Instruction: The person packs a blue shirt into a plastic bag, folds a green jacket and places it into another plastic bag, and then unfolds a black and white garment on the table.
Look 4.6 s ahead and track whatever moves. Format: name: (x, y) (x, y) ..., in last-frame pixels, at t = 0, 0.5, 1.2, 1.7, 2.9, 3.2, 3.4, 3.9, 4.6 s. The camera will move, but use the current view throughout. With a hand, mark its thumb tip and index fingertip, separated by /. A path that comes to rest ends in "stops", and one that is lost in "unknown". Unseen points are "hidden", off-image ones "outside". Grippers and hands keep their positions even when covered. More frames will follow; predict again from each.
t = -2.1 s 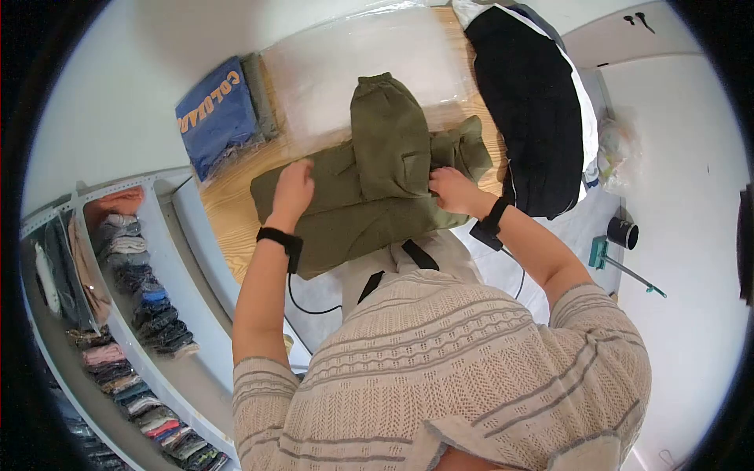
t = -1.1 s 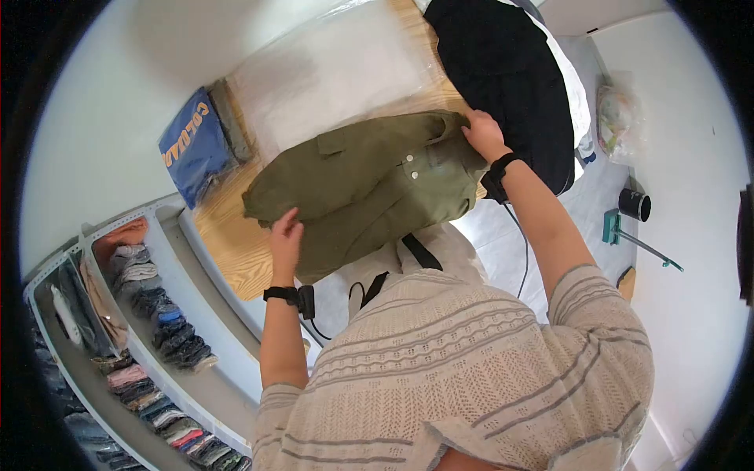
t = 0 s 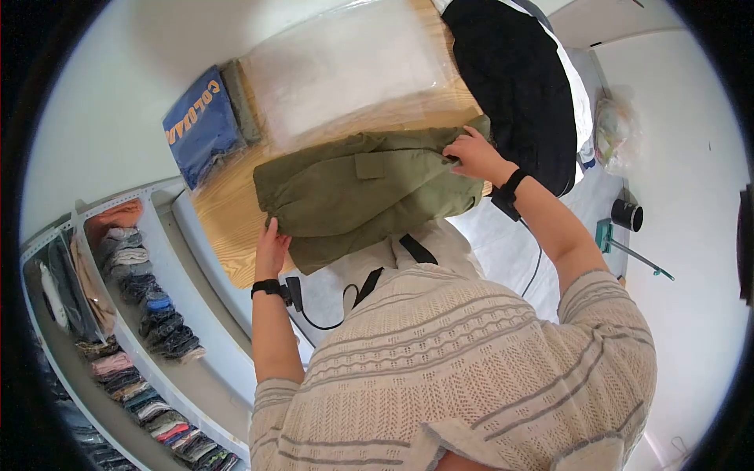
olive green jacket: (368, 192) (365, 194) (363, 194) (367, 194) (331, 155) (335, 156) (335, 156) (337, 169) (336, 166)
left hand: (272, 222)/(272, 214) (268, 209)/(265, 200) (267, 187)/(258, 189) (281, 203)/(272, 199) (234, 187)/(220, 184) (240, 203)/(222, 202) (264, 249)/(259, 246) (282, 255)/(283, 254) (259, 250)/(261, 253)
right hand: (453, 169)/(448, 157) (447, 150)/(453, 149) (446, 138)/(452, 137) (449, 135)/(456, 131) (383, 68)/(392, 55) (411, 90)/(413, 77) (439, 171)/(445, 164) (439, 196)/(432, 195) (442, 161)/(431, 164)

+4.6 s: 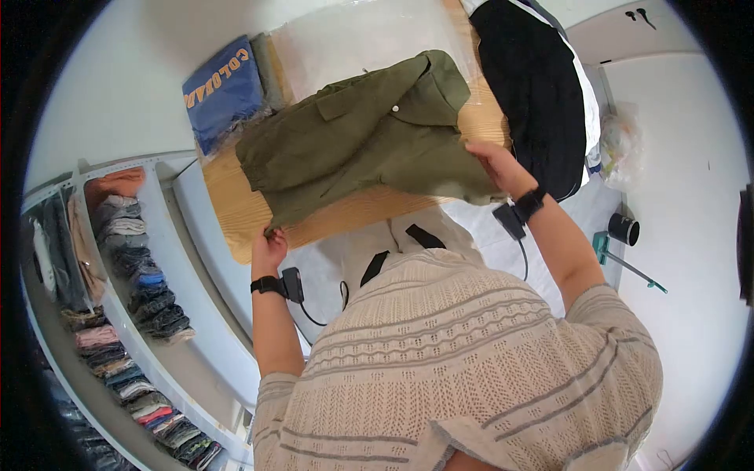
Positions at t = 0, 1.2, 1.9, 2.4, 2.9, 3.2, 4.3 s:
olive green jacket: (365, 139) (367, 113) (375, 110) (369, 124) (354, 120) (347, 122) (347, 176)
left hand: (269, 223)/(271, 226) (366, 156)/(374, 144) (299, 110)/(302, 96) (273, 163)/(261, 150) (283, 156)/(272, 142) (310, 169)/(297, 149) unknown
right hand: (470, 144)/(459, 147) (393, 126)/(380, 129) (449, 130)/(448, 116) (451, 121)/(452, 115) (450, 124)/(446, 115) (383, 120)/(371, 100) (414, 113)/(417, 111)

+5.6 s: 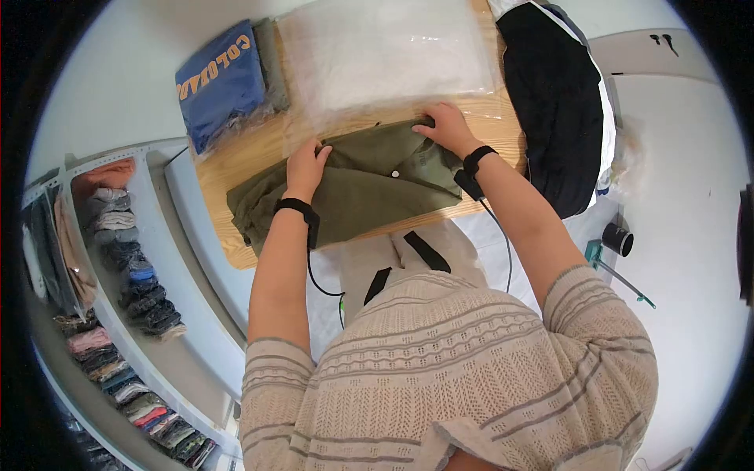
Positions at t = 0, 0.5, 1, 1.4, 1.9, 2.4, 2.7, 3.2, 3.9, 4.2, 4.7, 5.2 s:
olive green jacket: (351, 183) (356, 181) (355, 184) (348, 189) (329, 193) (342, 185) (340, 189) (405, 166) (436, 153) (434, 158) (419, 160) (466, 173)
left hand: (329, 148)/(319, 150) (334, 148)/(323, 149) (340, 182)/(330, 158) (330, 187)/(318, 163) (260, 218)/(225, 222) (261, 221)/(257, 217) (257, 230)/(255, 215) (381, 180)/(374, 162) (461, 162)/(445, 156) (411, 190)/(417, 165) (372, 171)/(350, 160) (459, 206)/(454, 189)
right hand: (415, 125)/(423, 119) (384, 157)/(375, 136) (384, 164)/(382, 137) (389, 150)/(399, 123) (334, 179)/(336, 173) (320, 207)/(313, 183) (321, 208)/(314, 184) (360, 182)/(345, 177) (465, 175)/(453, 169) (485, 165)/(474, 167) (454, 170)/(449, 150) (475, 172)/(490, 151)

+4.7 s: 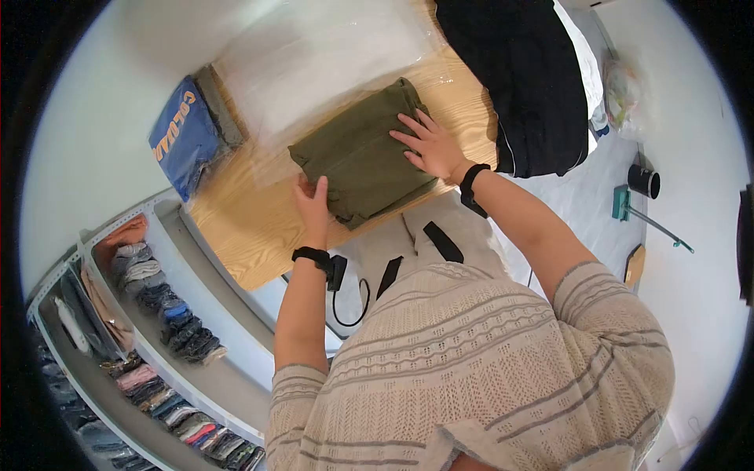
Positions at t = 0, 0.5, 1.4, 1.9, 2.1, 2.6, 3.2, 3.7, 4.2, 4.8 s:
olive green jacket: (368, 153) (408, 154) (411, 153) (422, 151) (420, 149) (422, 148) (421, 153) (413, 153) (431, 155) (416, 160)
clear plastic bag: (330, 100) (330, 100) (330, 100) (330, 100) (330, 100) (330, 100) (330, 100) (332, 121) (332, 139) (329, 146)
left hand: (324, 178)/(306, 172) (396, 195)/(394, 176) (351, 135)/(342, 122) (369, 110)/(370, 110) (373, 103)/(378, 109) (361, 105)/(358, 108) (370, 126)/(362, 122) (310, 196)/(292, 176) (317, 233)/(302, 213) (401, 219)/(403, 187)
right hand: (408, 152)/(394, 134) (427, 148)/(436, 122) (464, 130)/(462, 132) (477, 129)/(478, 139) (479, 129)/(480, 141) (485, 134)/(484, 138) (467, 168)/(464, 166) (454, 190)/(419, 180) (464, 191)/(434, 178) (447, 191)/(440, 175)

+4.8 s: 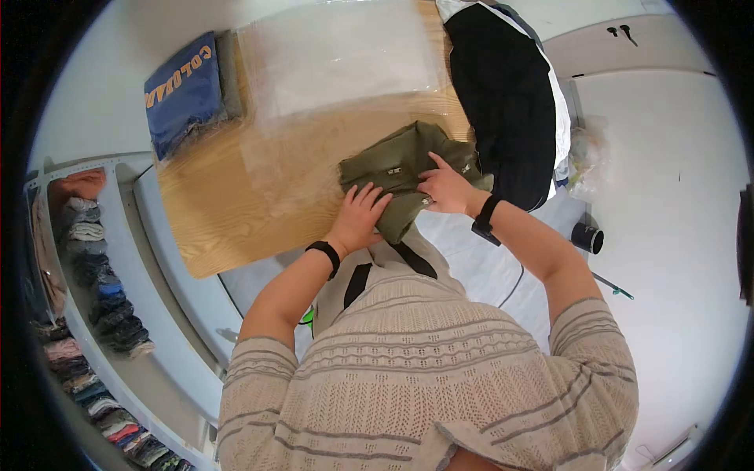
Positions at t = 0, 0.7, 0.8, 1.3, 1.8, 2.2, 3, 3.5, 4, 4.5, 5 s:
olive green jacket: (406, 174) (392, 175) (391, 176) (390, 186) (465, 190) (486, 213) (492, 222) (479, 209) (417, 193) (410, 174) (410, 168)
clear plastic bag: (342, 139) (342, 139) (342, 139) (342, 139) (335, 127) (358, 140) (328, 149) (332, 143) (345, 136) (354, 121) (361, 109)
left hand: (380, 227)/(391, 195) (363, 186)/(361, 184) (363, 188)/(361, 186) (363, 199)/(351, 182) (300, 200)/(283, 175) (315, 187)/(310, 164) (316, 197)/(307, 176) (321, 208)/(321, 184) (330, 180)/(342, 155) (343, 181)/(362, 146) (381, 181)/(407, 147)
right hand: (428, 208)/(423, 193) (404, 167)/(391, 153) (404, 167)/(389, 155) (409, 183)/(398, 173) (480, 214)/(486, 200) (493, 235)/(502, 225) (498, 245)/(506, 232) (494, 237)/(496, 222) (455, 223)/(450, 211) (438, 198)/(437, 191) (428, 179)/(428, 174)

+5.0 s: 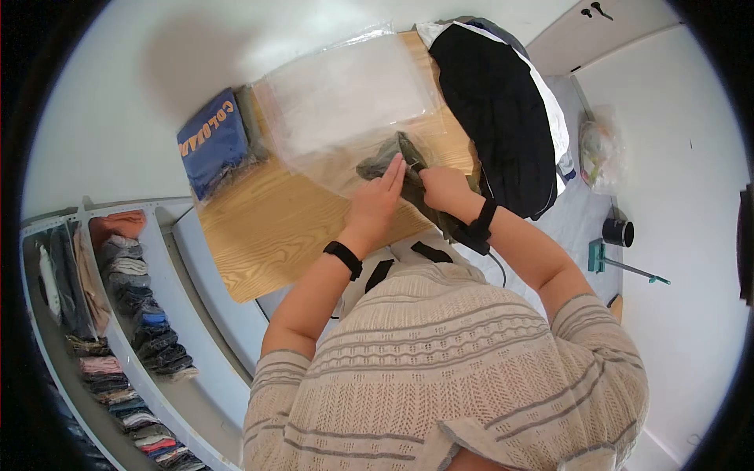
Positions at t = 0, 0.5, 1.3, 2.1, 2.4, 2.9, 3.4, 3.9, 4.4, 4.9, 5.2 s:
olive green jacket: (412, 183) (386, 141) (400, 124) (394, 135) (389, 142) (365, 157) (364, 170) (368, 176) (363, 173) (355, 164) (341, 151)
clear plastic bag: (359, 139) (364, 108) (390, 95) (393, 119) (385, 135) (361, 155) (362, 169) (366, 173) (361, 171) (356, 168) (348, 164)
left hand: (386, 196)/(402, 163) (399, 189)/(427, 156) (362, 170)/(348, 140) (344, 176)/(344, 169) (361, 219)/(359, 222) (364, 233)/(359, 235) (358, 247)/(358, 254) (358, 251)/(357, 256) (358, 252)/(354, 261) (357, 247)/(356, 256) (356, 245)/(354, 257)
right hand: (429, 190)/(429, 186) (404, 173)/(404, 164) (398, 139)/(408, 127) (399, 148)/(408, 138) (387, 146)/(397, 141) (344, 175)/(355, 153) (359, 223)/(352, 201) (407, 211)/(413, 195) (394, 191)/(384, 185) (376, 192)/(375, 184) (364, 175)/(357, 173)

